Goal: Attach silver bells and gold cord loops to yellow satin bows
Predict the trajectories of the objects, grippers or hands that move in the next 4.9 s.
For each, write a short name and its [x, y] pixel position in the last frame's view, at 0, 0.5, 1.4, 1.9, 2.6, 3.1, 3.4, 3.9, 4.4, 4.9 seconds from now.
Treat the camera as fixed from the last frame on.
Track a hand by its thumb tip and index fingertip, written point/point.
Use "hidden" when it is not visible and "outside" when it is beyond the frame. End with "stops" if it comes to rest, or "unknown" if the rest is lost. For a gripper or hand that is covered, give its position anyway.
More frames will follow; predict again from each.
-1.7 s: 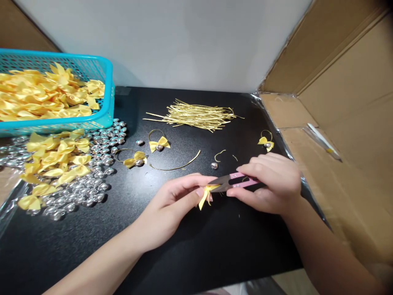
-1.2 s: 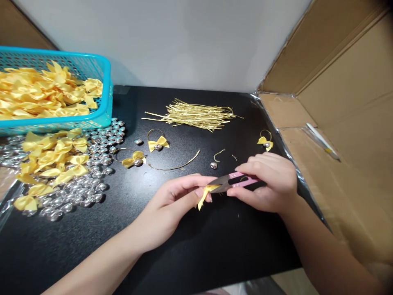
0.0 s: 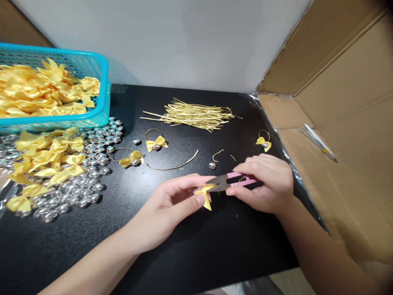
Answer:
pink thread snips: [231, 181] [231, 182] [230, 181] [228, 183] [226, 185] [226, 184] [226, 184] [237, 174] [234, 140] [231, 143]
yellow satin bow: [204, 194] [205, 194] [206, 192] [205, 193] [205, 188] [204, 188] [205, 188] [204, 185] [184, 153] [198, 175]
left hand: [210, 197]/[219, 186] [211, 196]/[220, 182] [206, 195]/[215, 180] [208, 196]/[213, 180] [209, 196]/[211, 178] [208, 194]/[208, 177] [207, 195]/[211, 177] [208, 191]/[209, 176] [178, 171]/[190, 157] [204, 178]/[199, 166]
right hand: [222, 185]/[236, 178] [222, 188]/[236, 180] [220, 191]/[236, 178] [217, 191]/[233, 181] [217, 192]/[234, 183] [215, 191]/[233, 183] [214, 190]/[231, 182] [227, 176]/[237, 173] [235, 145]/[235, 142] [231, 145]/[229, 144]

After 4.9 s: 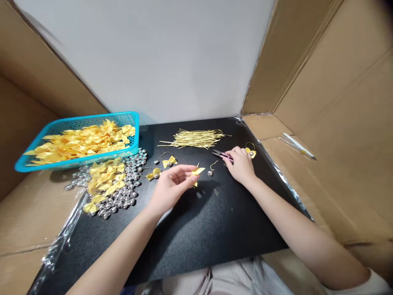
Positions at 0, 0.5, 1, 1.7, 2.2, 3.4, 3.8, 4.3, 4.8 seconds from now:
yellow satin bow: [196, 175] [197, 193] [195, 189] [194, 188] [181, 176] [197, 210] stops
curved gold twist tie: [183, 175] [183, 175] [183, 175] [183, 175] [183, 175] [180, 156] [185, 163] [190, 149] [201, 154]
left hand: [201, 177]/[198, 171] [205, 195]/[202, 187] [197, 193]/[194, 188] [200, 195]/[194, 185] [180, 177]/[176, 175] [175, 179]/[175, 175] [184, 166]/[191, 171] [178, 150]/[178, 152] [181, 178]/[179, 183]
right hand: [224, 157]/[224, 156] [199, 190]/[201, 188] [198, 190]/[200, 189] [205, 195]/[199, 199] [212, 175]/[208, 172] [195, 160]/[195, 164] [188, 184]/[196, 182] [197, 152]/[198, 147] [194, 173]/[191, 171]

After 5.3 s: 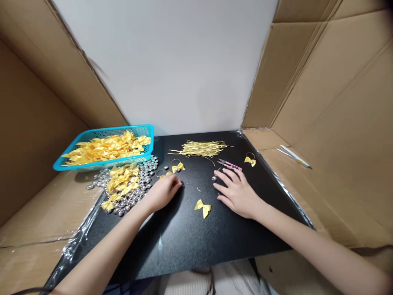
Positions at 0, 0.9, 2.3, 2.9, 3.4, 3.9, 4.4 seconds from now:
left hand: [180, 183]/[178, 188] [179, 216]/[190, 200] [192, 189]/[194, 184] [180, 184]/[181, 187] [182, 185]/[181, 180] [185, 187]/[184, 180] [182, 188]/[180, 183]
right hand: [217, 197]/[213, 187] [227, 213]/[219, 195] [224, 170]/[222, 169] [212, 172]/[211, 172] [214, 190]/[210, 186] [218, 182]/[214, 181] [216, 184]/[213, 183]

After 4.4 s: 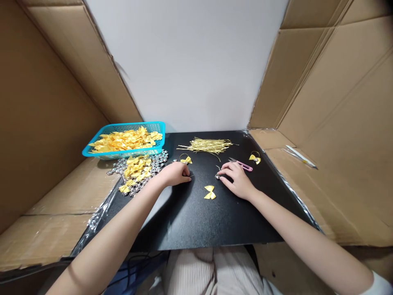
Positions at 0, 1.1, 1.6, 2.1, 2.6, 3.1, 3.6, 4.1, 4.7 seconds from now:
left hand: [189, 179]/[187, 175] [189, 179]/[187, 174] [193, 179]/[192, 171] [193, 178]/[192, 173] [198, 173]/[196, 170] [194, 175]/[195, 168] [194, 181]/[195, 175] unknown

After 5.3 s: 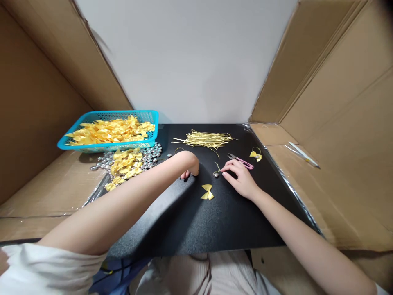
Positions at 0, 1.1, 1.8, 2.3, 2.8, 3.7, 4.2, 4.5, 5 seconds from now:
short gold cord scrap: hidden hidden [186, 178] [188, 175] [190, 171] [227, 159] [238, 156] hidden hidden
left hand: [198, 175]/[195, 174] [192, 168]/[186, 174] [170, 165]/[172, 169] [174, 166]/[175, 168] [190, 173]/[189, 172] [205, 176]/[208, 167] [221, 168]/[223, 168] [216, 167]/[217, 167] [214, 166]/[215, 168]
right hand: [224, 173]/[221, 174] [223, 171]/[221, 172] [185, 177]/[188, 179] [188, 169]/[191, 172] [188, 172]/[193, 175] [223, 165]/[221, 172] [239, 155]/[235, 161] [243, 154]/[239, 161] [252, 173]/[254, 174]

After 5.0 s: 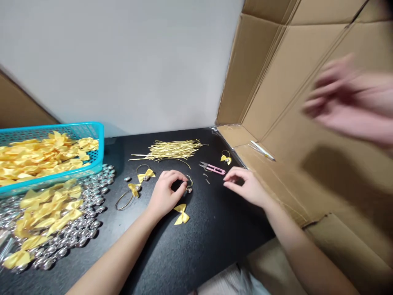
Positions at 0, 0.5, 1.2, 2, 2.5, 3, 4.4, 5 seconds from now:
long gold cord: hidden hidden hidden [214, 155] [216, 173] [216, 201] [199, 209] [201, 206]
left hand: [185, 183]/[187, 184] [184, 182]/[185, 184] [185, 182]/[184, 184] [208, 171]/[209, 192] [191, 194]/[186, 211] [208, 268]/outside [180, 205]/[180, 197] [207, 188]/[197, 202]
right hand: [224, 183]/[226, 183] [233, 184]/[236, 187] [230, 181]/[234, 185] [215, 101]/[227, 110] unknown

